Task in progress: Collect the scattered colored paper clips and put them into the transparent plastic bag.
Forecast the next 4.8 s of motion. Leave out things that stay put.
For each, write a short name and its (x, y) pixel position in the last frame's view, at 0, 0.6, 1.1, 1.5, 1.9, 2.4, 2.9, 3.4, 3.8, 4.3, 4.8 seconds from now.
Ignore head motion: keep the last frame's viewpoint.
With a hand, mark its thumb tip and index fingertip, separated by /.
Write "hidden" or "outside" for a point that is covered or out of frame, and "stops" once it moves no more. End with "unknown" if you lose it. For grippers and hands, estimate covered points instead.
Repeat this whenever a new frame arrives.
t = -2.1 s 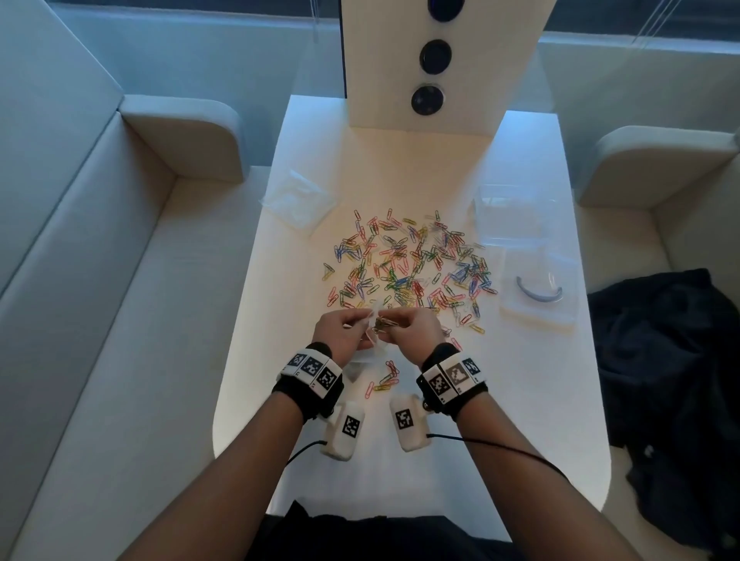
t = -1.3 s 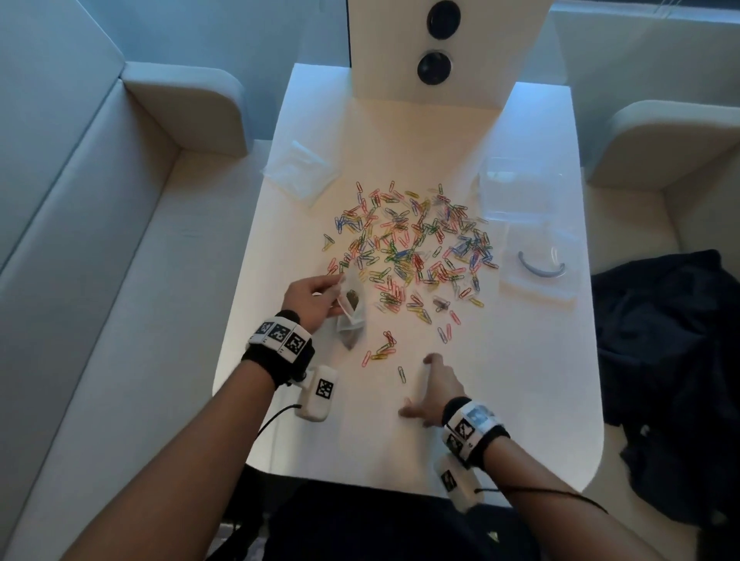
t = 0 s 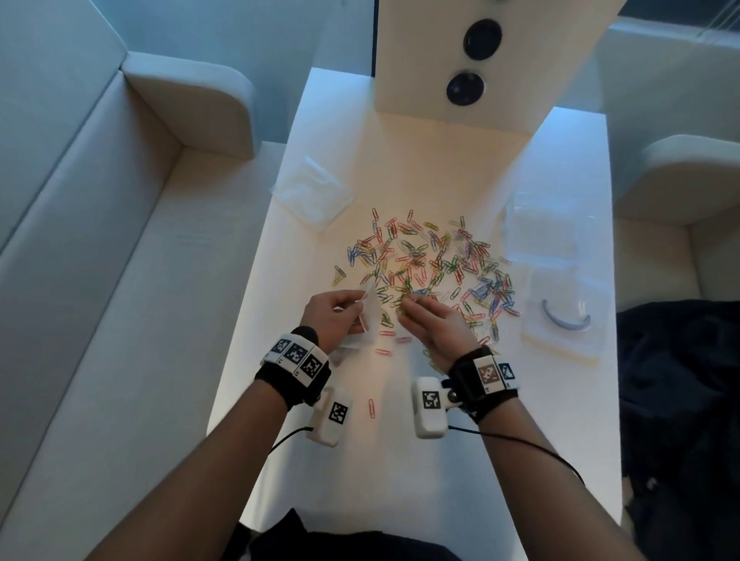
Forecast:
small transparent plastic bag: (364, 317) (369, 326) (306, 319) (310, 314) (342, 322) (362, 326) (368, 328) (349, 333) (327, 322) (346, 327) (363, 322)
left hand: (359, 305)/(363, 295) (366, 310)/(372, 297) (287, 303)/(296, 291) (299, 306)/(305, 294) (335, 311)/(340, 300) (361, 312)/(366, 304) (369, 314)/(375, 303) (344, 307)/(351, 295) (315, 304)/(322, 293) (338, 313)/(346, 303) (357, 313)/(365, 304)
right hand: (408, 305)/(403, 298) (376, 310)/(370, 308) (348, 273)/(341, 253) (377, 316)/(363, 292) (411, 291)/(410, 282) (379, 316)/(379, 302) (374, 319)/(369, 327) (369, 298)/(368, 308) (358, 344)/(361, 303) (421, 332)/(412, 326) (409, 308)/(404, 296)

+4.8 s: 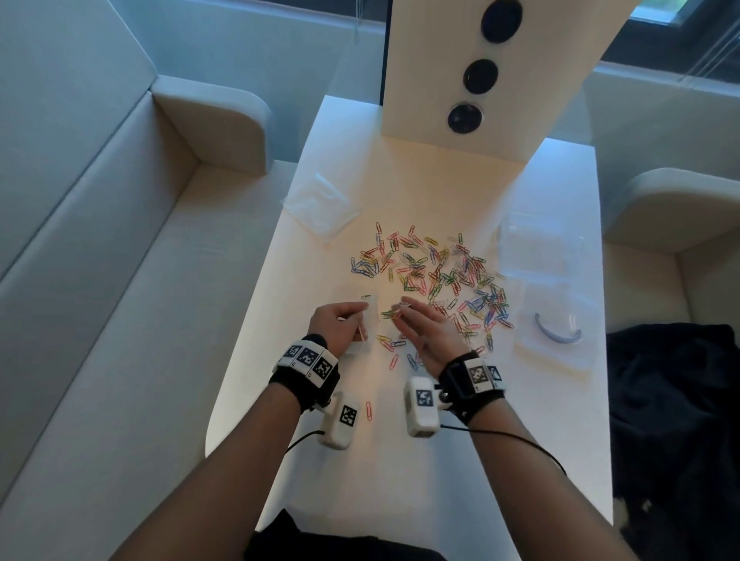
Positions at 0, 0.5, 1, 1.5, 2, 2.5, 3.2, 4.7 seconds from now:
small transparent plastic bag: (363, 324) (356, 334) (339, 335) (325, 329) (337, 341) (351, 353) stops
left hand: (358, 315)/(366, 307) (354, 312)/(363, 303) (331, 309)/(341, 299) (311, 309)/(319, 298) (328, 317)/(333, 306) (357, 328)/(359, 315) stops
right hand: (407, 311)/(403, 300) (378, 318)/(364, 311) (360, 297)/(354, 295) (342, 343)/(344, 314) (420, 365)/(409, 354) (415, 328)/(411, 320) (355, 328)/(355, 327) (454, 339)/(454, 335)

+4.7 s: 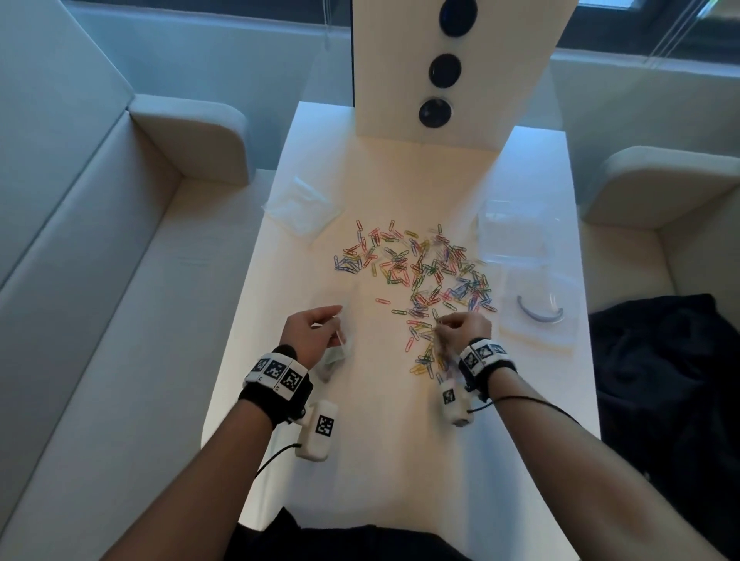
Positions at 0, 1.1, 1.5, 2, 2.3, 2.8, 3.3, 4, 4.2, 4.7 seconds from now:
small transparent plastic bag: (333, 349) (381, 336) (375, 329) (366, 325) (367, 323) (375, 328) (367, 323) (267, 296) (282, 289) (331, 283)
pile of colored paper clips: (419, 275) (419, 275) (419, 275) (417, 269) (417, 262) (417, 262) (417, 262) (420, 260) (430, 263) (429, 269)
left hand: (336, 321)/(340, 310) (383, 310)/(386, 302) (369, 307)/(374, 300) (356, 307)/(360, 298) (362, 302)/(366, 295) (374, 299)/(380, 294) (363, 294)/(369, 288) (256, 282)/(264, 275) (277, 276)/(284, 268) (329, 266)/(334, 261)
right hand: (440, 327)/(439, 323) (400, 319)/(382, 309) (421, 387)/(462, 348) (419, 322)/(424, 313) (435, 313)/(437, 312) (391, 301)/(380, 299) (372, 301)/(367, 305) (326, 291)/(326, 260) (350, 264)/(351, 241) (399, 255)/(397, 251)

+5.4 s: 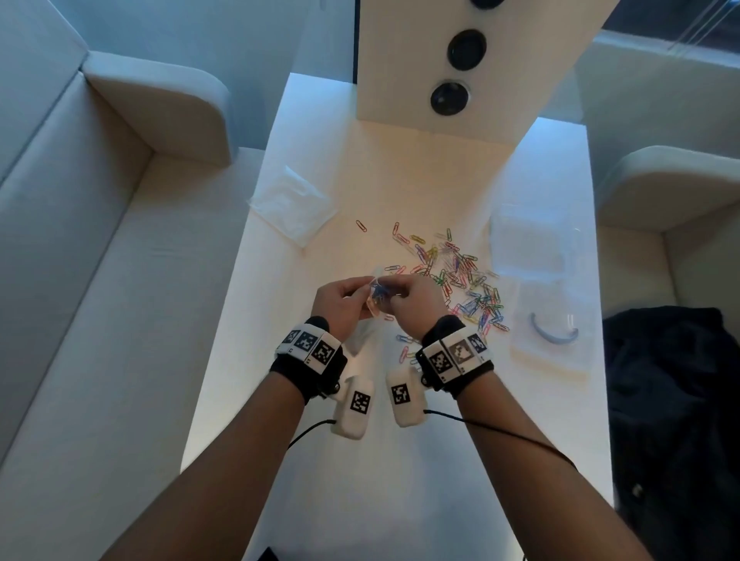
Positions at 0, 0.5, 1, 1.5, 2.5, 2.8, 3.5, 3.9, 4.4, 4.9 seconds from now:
small transparent plastic bag: (369, 317) (364, 315) (347, 298) (356, 307) (387, 330) (389, 335) (375, 336) (372, 333) (386, 338) (395, 337)
pile of colored paper clips: (453, 283) (453, 283) (443, 285) (440, 299) (464, 297) (464, 297) (444, 303) (444, 296) (461, 300) (461, 300)
left hand: (368, 289)/(375, 282) (366, 285)/(373, 276) (335, 279)/(342, 272) (350, 290)/(355, 284) (386, 309)/(393, 303) (390, 312)/(399, 305) (366, 314)/(370, 304) (360, 313)/(367, 305) (385, 313)/(395, 309) (396, 319)/(402, 313)
right hand: (387, 298)/(375, 283) (378, 294)/(367, 301) (352, 250)/(352, 223) (421, 273)/(416, 256) (405, 318)/(389, 303) (405, 320)/(385, 315) (416, 354)/(458, 314) (429, 315)/(430, 307) (456, 320)/(450, 308) (430, 325)/(405, 309)

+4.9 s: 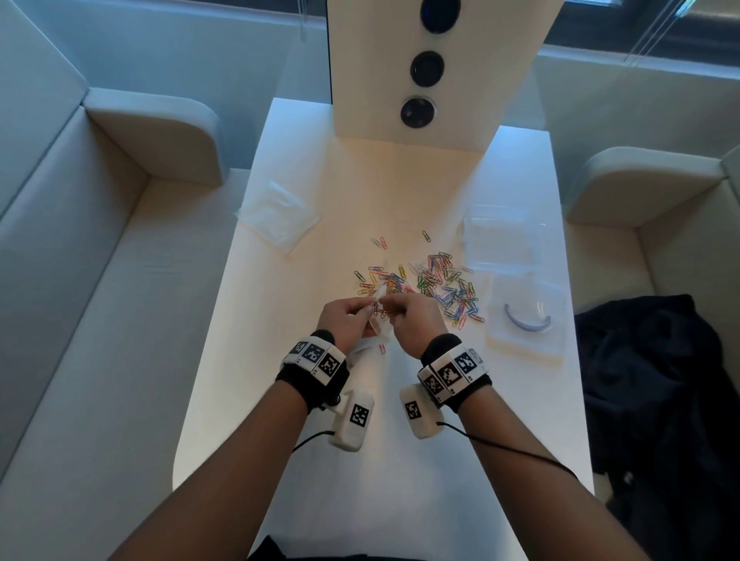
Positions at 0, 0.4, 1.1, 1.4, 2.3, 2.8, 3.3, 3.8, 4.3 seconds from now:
small transparent plastic bag: (372, 326) (367, 326) (323, 308) (328, 309) (377, 319) (386, 329) (380, 326) (355, 316) (360, 315)
pile of colored paper clips: (432, 289) (432, 289) (417, 288) (430, 288) (441, 287) (441, 287) (441, 287) (411, 301) (411, 308)
left hand: (372, 309)/(378, 304) (368, 306)/(377, 301) (314, 292)/(322, 284) (321, 294)/(329, 288) (376, 309)/(382, 307) (382, 311)/(387, 306) (380, 305)/(386, 302) (349, 294)/(357, 286) (353, 301)/(359, 294)
right hand: (404, 313)/(381, 300) (385, 321)/(369, 329) (366, 253)/(374, 232) (373, 301)/(374, 272) (397, 309)/(392, 301) (394, 323)/(383, 313) (398, 317)/(380, 310) (416, 258)/(418, 243) (425, 288)/(422, 289)

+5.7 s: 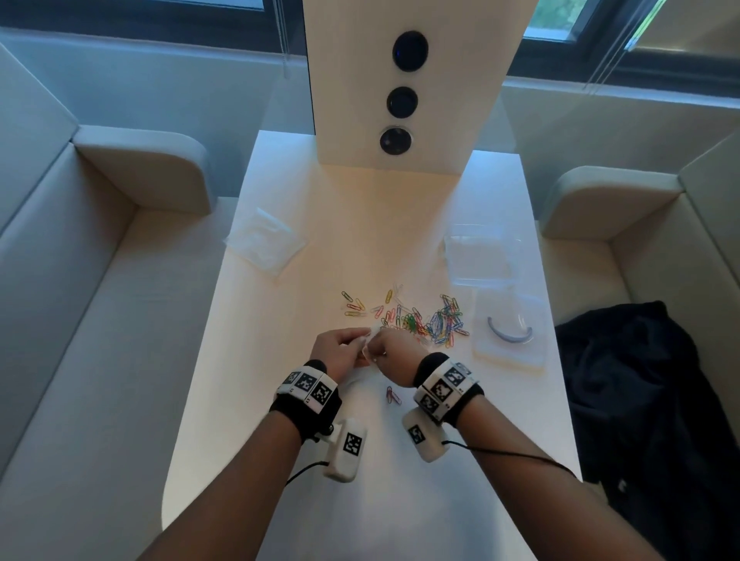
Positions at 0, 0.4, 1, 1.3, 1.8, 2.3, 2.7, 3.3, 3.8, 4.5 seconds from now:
small transparent plastic bag: (368, 352) (349, 355) (344, 354) (351, 356) (360, 359) (356, 361) (354, 360) (348, 356) stops
pile of colored paper clips: (419, 319) (398, 326) (393, 327) (394, 321) (394, 321) (394, 321) (394, 321) (393, 327) (387, 316) (387, 316)
left hand: (362, 341)/(369, 335) (339, 334)/(351, 329) (343, 331)/(342, 329) (349, 335)/(351, 332) (359, 340)/(367, 337) (356, 338)/(363, 335) (353, 337)/(360, 334) (341, 336)/(346, 330) stops
right hand: (375, 351)/(373, 366) (421, 321)/(425, 294) (425, 339)/(420, 340) (421, 335)/(420, 327) (374, 350)/(372, 332) (366, 343)/(363, 336) (367, 344)/(360, 339) (394, 358)/(416, 328) (406, 335)/(407, 328) (352, 341)/(349, 344)

